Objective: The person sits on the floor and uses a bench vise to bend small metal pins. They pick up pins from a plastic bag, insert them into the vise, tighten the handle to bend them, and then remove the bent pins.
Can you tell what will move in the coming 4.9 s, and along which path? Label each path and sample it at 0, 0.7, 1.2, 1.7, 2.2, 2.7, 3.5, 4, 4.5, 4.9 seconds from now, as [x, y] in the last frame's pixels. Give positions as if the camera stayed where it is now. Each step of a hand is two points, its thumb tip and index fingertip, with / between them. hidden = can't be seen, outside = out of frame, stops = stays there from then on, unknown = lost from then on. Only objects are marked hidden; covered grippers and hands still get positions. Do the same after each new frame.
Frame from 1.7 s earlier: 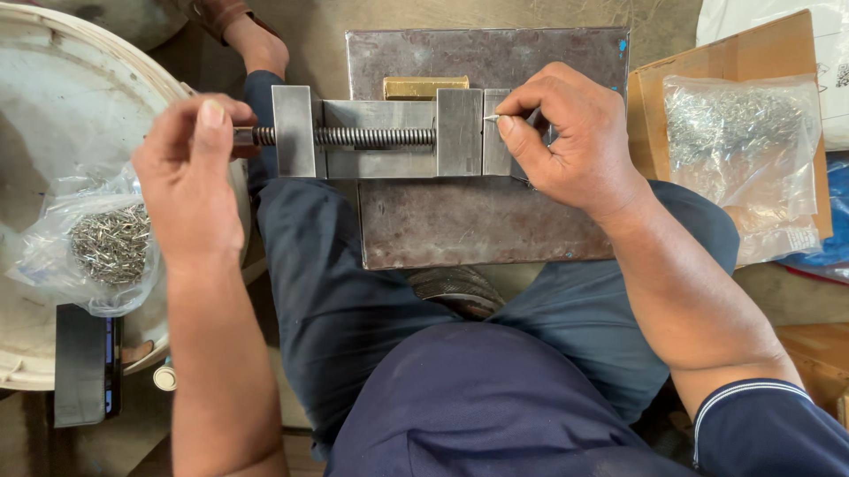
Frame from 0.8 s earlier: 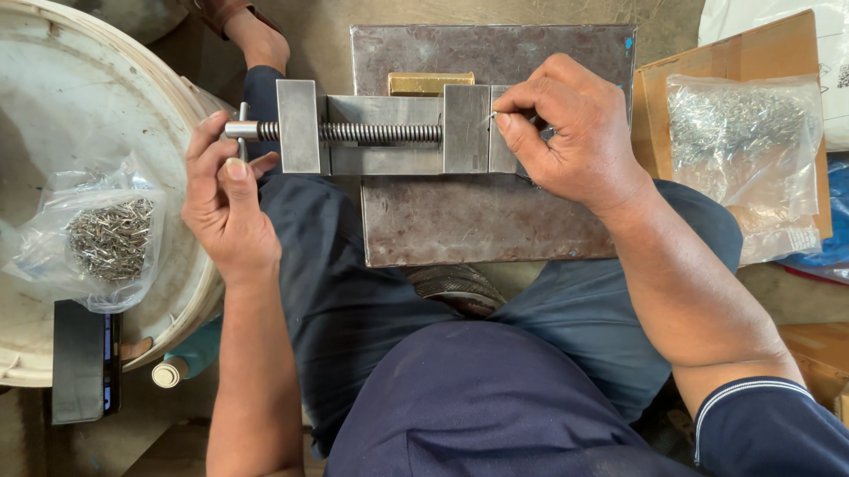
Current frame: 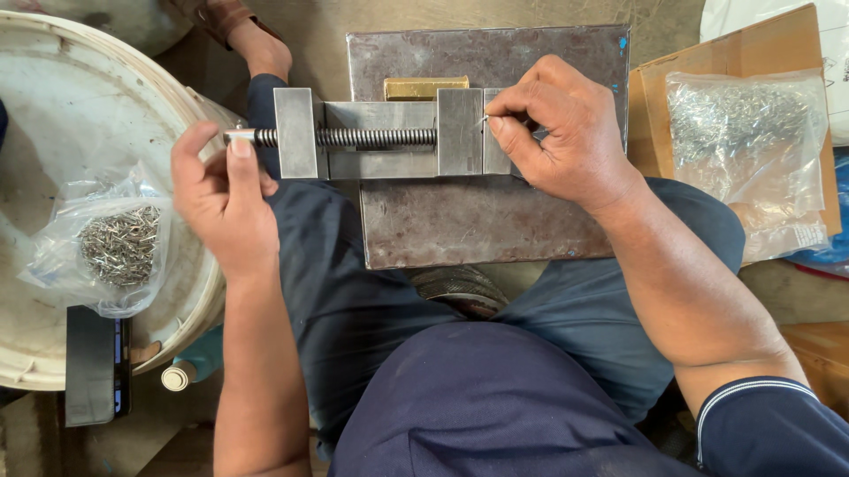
small metal pin: hidden hidden [558, 120] [551, 117] [563, 104] [561, 99] [560, 86] [563, 92] [483, 211] [482, 191]
left hand: [239, 145]/[218, 128] [248, 148]/[230, 126] [218, 102]/[214, 93] [209, 78]/[239, 93] [206, 82]/[242, 98] [210, 97]/[250, 102] [383, 235]/[380, 239] [487, 231]/[476, 211] [483, 218]/[468, 215] [477, 226]/[474, 209]
right hand: [496, 116]/[493, 107] [506, 114]/[504, 108] [581, 113]/[580, 100] [561, 115]/[572, 104] [570, 104]/[572, 92] [565, 109]/[575, 102] [569, 99]/[573, 86] [563, 94]/[569, 87] [499, 202]/[495, 202] [498, 185]/[502, 178]

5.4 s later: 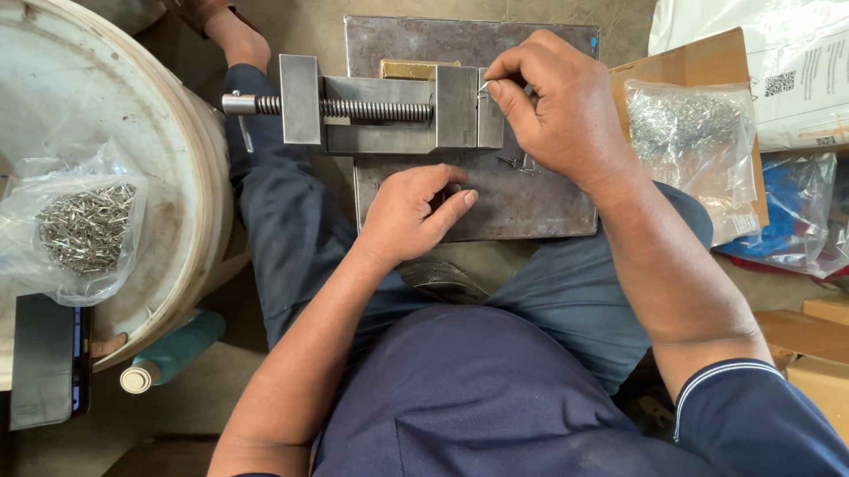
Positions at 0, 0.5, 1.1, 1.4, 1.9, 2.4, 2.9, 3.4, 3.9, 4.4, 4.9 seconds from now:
small metal pin: hidden hidden [534, 114] [516, 153] [476, 190] [475, 184] [475, 187] [489, 90] [483, 89] hidden hidden
right hand: [492, 83]/[498, 77] [548, 93]/[547, 82] [539, 104]/[545, 102] [525, 145]/[529, 144] [481, 179]/[489, 178] [485, 181]/[489, 176] [482, 192]/[485, 183] [500, 87]/[505, 83] [501, 91]/[497, 83] [549, 116]/[552, 107] [536, 140]/[542, 136]

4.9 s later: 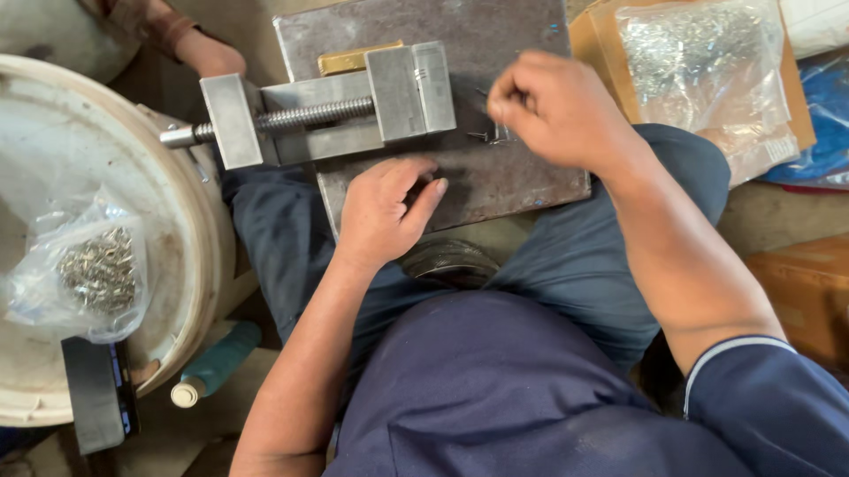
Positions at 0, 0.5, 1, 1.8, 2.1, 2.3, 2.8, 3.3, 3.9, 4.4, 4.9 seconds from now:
small metal pin: [488, 101] [438, 179] [428, 75] hidden hidden hidden hidden hidden hidden hidden hidden
small metal pin: hidden hidden hidden [502, 90] [502, 90] [505, 87] [438, 175] [441, 179] [416, 62] stops
left hand: [443, 183]/[434, 164] [442, 190]/[433, 186] [440, 189]/[432, 170] [437, 187]/[429, 170] [439, 186]/[428, 170] [442, 187]/[432, 170] [455, 202]/[423, 191] [443, 197]/[430, 189] [437, 192]/[427, 180] stops
right hand: [496, 112]/[502, 107] [447, 172]/[444, 173] [439, 69]/[448, 64] [528, 67]/[530, 58] [517, 83]/[518, 73] [514, 78]/[519, 75] [441, 172]/[444, 163] [447, 174]/[451, 167] [426, 57]/[433, 52] stops

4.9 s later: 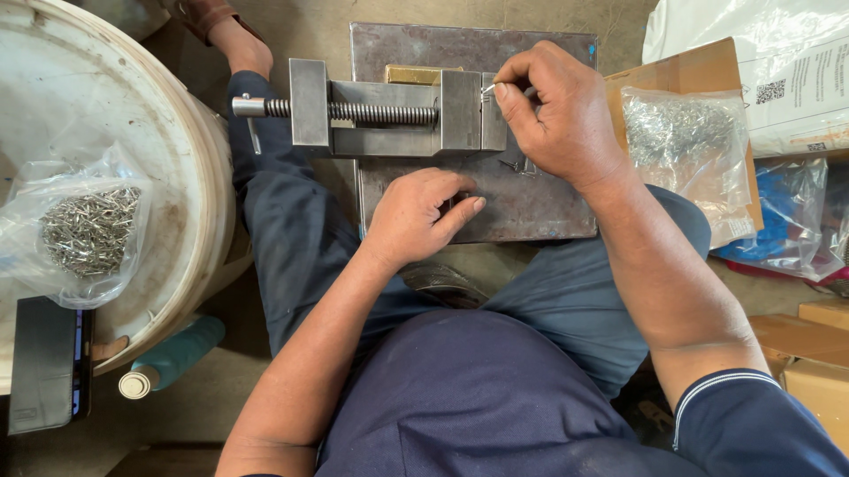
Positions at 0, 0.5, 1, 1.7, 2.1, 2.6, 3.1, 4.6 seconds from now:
small metal pin: hidden hidden [532, 127] [475, 185] [476, 183] [489, 77] hidden hidden
right hand: [499, 83]/[504, 82] [539, 92]/[536, 87] [540, 123]/[544, 117] [483, 179]/[487, 168] [487, 183]/[491, 175] [502, 71]/[509, 68] [522, 85]/[520, 76] [536, 118]/[540, 108]

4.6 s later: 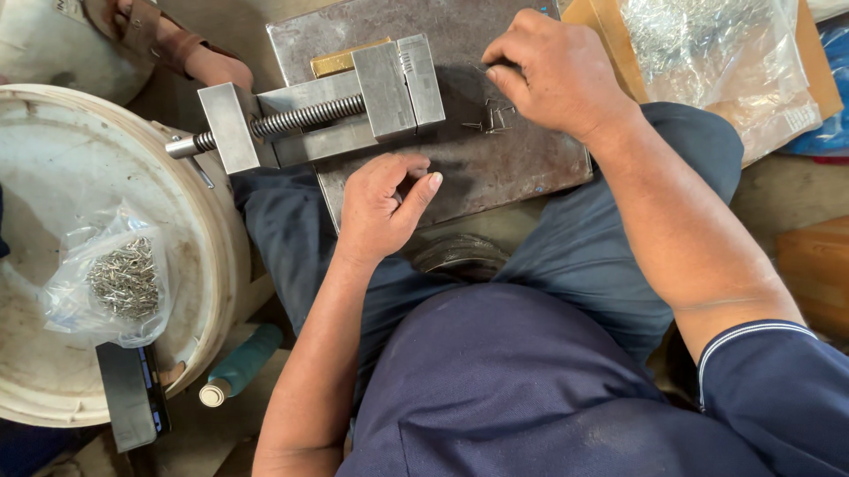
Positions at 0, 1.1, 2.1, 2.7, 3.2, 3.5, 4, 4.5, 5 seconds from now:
small metal pin: [483, 70] [447, 165] [406, 63] hidden hidden hidden hidden hidden hidden
left hand: [437, 178]/[426, 167] [440, 179]/[432, 175] [431, 181]/[422, 163] [434, 174]/[425, 158] [440, 173]/[427, 156] [447, 175]/[433, 156] [445, 175]/[433, 159] [446, 165]/[433, 149] [448, 170]/[434, 156]
right hand: [493, 74]/[495, 62] [458, 158]/[455, 163] [425, 69]/[421, 60] [514, 96]/[516, 87] [519, 106]/[515, 94] [513, 108]/[518, 105] [525, 97]/[527, 92] [521, 109]/[519, 103] [510, 103]/[517, 97]

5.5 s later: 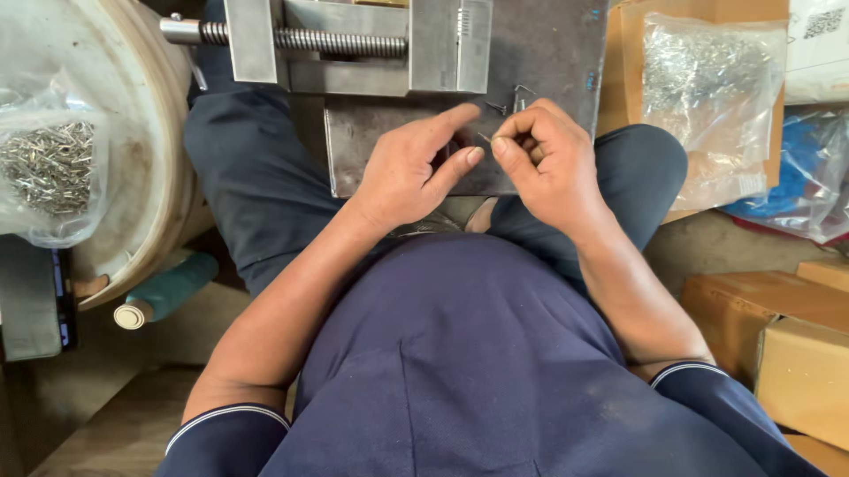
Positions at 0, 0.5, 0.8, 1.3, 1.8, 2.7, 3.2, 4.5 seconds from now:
small metal pin: [484, 138] [468, 151] [464, 151] [470, 44] [467, 35] [457, 36] hidden hidden
small metal pin: hidden hidden hidden hidden hidden hidden [527, 91] [481, 135]
left hand: [474, 157]/[470, 117] [465, 162]/[461, 163] [464, 163]/[462, 162] [463, 171]/[461, 148] [463, 174]/[461, 152] [464, 172]/[462, 149] [464, 166]/[460, 144] [467, 167]/[466, 152]
right hand: [497, 141]/[505, 141] [482, 151]/[481, 143] [474, 151]/[477, 147] [482, 39]/[487, 37] [478, 34]/[486, 32] [470, 32]/[474, 24] [545, 101]/[546, 90] [496, 129]/[499, 124]

